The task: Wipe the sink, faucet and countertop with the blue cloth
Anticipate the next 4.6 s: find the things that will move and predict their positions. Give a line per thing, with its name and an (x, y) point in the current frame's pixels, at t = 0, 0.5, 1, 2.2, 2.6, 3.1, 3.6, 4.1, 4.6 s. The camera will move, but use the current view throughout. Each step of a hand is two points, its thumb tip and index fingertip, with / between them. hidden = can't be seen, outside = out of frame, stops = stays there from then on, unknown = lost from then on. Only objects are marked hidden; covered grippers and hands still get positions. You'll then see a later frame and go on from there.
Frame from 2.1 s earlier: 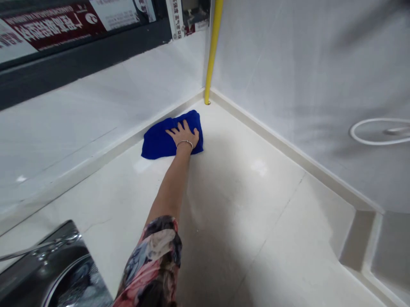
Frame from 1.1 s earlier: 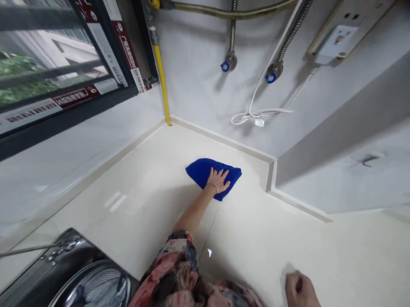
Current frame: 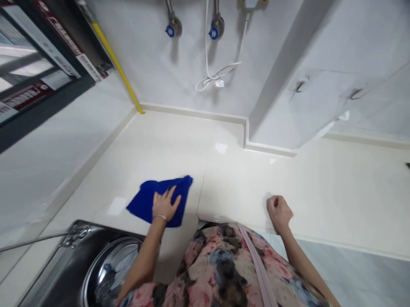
blue cloth: (160, 200) (132, 195) (187, 189) (223, 182) (209, 190) (154, 189) (165, 185) (228, 186) (217, 190)
left hand: (179, 197)/(174, 186) (151, 181)/(140, 177) (205, 187)/(197, 175) (238, 184)/(240, 172) (222, 191)/(222, 177) (168, 179)/(160, 172) (179, 174)/(168, 168) (246, 189)/(241, 174) (227, 187)/(227, 176)
right hand: (273, 199)/(272, 201) (273, 199)/(272, 200) (272, 198)/(272, 199) (273, 197)/(272, 199) (274, 198)/(273, 199) (275, 198)/(274, 200) (274, 198)/(273, 200) (272, 197)/(272, 199) (278, 207)/(276, 206)

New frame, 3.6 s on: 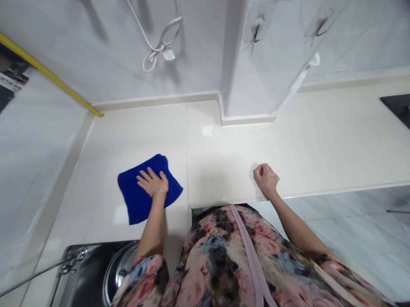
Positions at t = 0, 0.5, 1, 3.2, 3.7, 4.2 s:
blue cloth: (149, 188) (214, 170) (203, 177) (143, 134) (177, 129) (203, 143)
left hand: (160, 173)/(147, 170) (231, 168)/(224, 155) (212, 172)/(210, 161) (150, 121)/(140, 120) (190, 120)/(182, 114) (220, 137)/(214, 128)
right hand: (259, 169)/(259, 170) (258, 168)/(258, 170) (264, 176)/(262, 176) unknown

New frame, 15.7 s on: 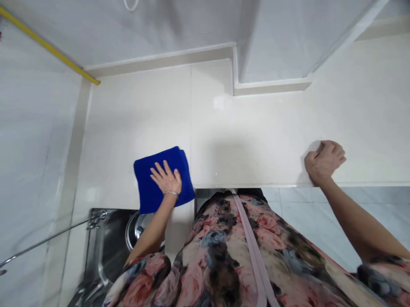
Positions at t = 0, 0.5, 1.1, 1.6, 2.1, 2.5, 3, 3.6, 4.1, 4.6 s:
blue cloth: (163, 178) (213, 164) (266, 158) (242, 163) (195, 166) (212, 167) (272, 156) (217, 144) (202, 140) (260, 113)
left hand: (176, 170)/(164, 162) (229, 167)/(224, 151) (289, 176)/(292, 158) (251, 185)/(264, 170) (204, 183)/(211, 169) (226, 184)/(234, 168) (283, 185)/(298, 167) (223, 152)/(229, 139) (224, 143)/(218, 124) (281, 126)/(285, 105)
right hand: (314, 155)/(320, 141) (310, 152)/(317, 140) (311, 150)/(319, 139) (314, 150)/(320, 139) (312, 150)/(318, 139) (309, 150)/(316, 138) (311, 148)/(317, 137) (321, 158)/(321, 145) (339, 163)/(344, 150) (340, 162)/(346, 150)

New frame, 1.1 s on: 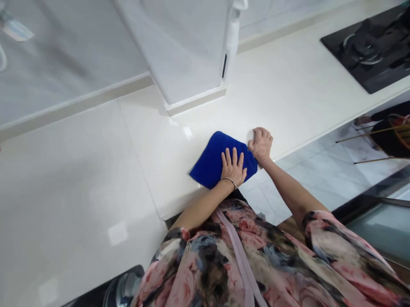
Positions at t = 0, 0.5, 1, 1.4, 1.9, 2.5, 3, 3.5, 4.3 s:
blue cloth: (223, 161) (204, 175) (161, 199) (178, 192) (226, 158) (173, 167) (156, 170) (201, 126) (232, 102)
left hand: (246, 169)/(241, 153) (220, 191)/(224, 173) (177, 211)/(178, 193) (198, 201)/(200, 183) (245, 179)/(248, 158) (183, 173)/(184, 158) (180, 164)/(167, 149) (221, 130)/(218, 113) (249, 105)/(246, 91)
right hand: (252, 141)/(253, 131) (253, 140)/(253, 130) (252, 140)/(252, 130) (251, 141)/(251, 130) (251, 140)/(251, 129) (261, 144)/(257, 135) (274, 143)/(273, 131) stops

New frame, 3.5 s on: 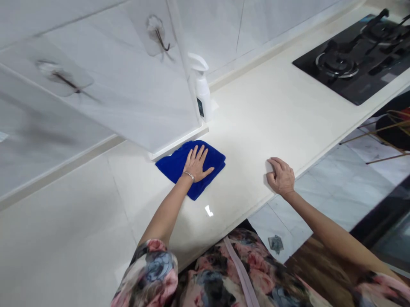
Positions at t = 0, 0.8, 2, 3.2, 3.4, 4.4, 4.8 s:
blue cloth: (192, 166) (219, 136) (155, 237) (138, 175) (139, 170) (145, 203) (166, 237)
left hand: (213, 168)/(207, 149) (237, 137)/(232, 122) (174, 237)/(173, 216) (149, 157)/(137, 153) (148, 154)/(135, 151) (164, 188)/(151, 178) (186, 234)/(177, 214)
right hand: (270, 173)/(268, 161) (270, 172)/(266, 160) (273, 170)/(270, 160) (279, 173)/(275, 163) (278, 173)/(275, 163) (274, 170)/(270, 161) (275, 170)/(271, 161)

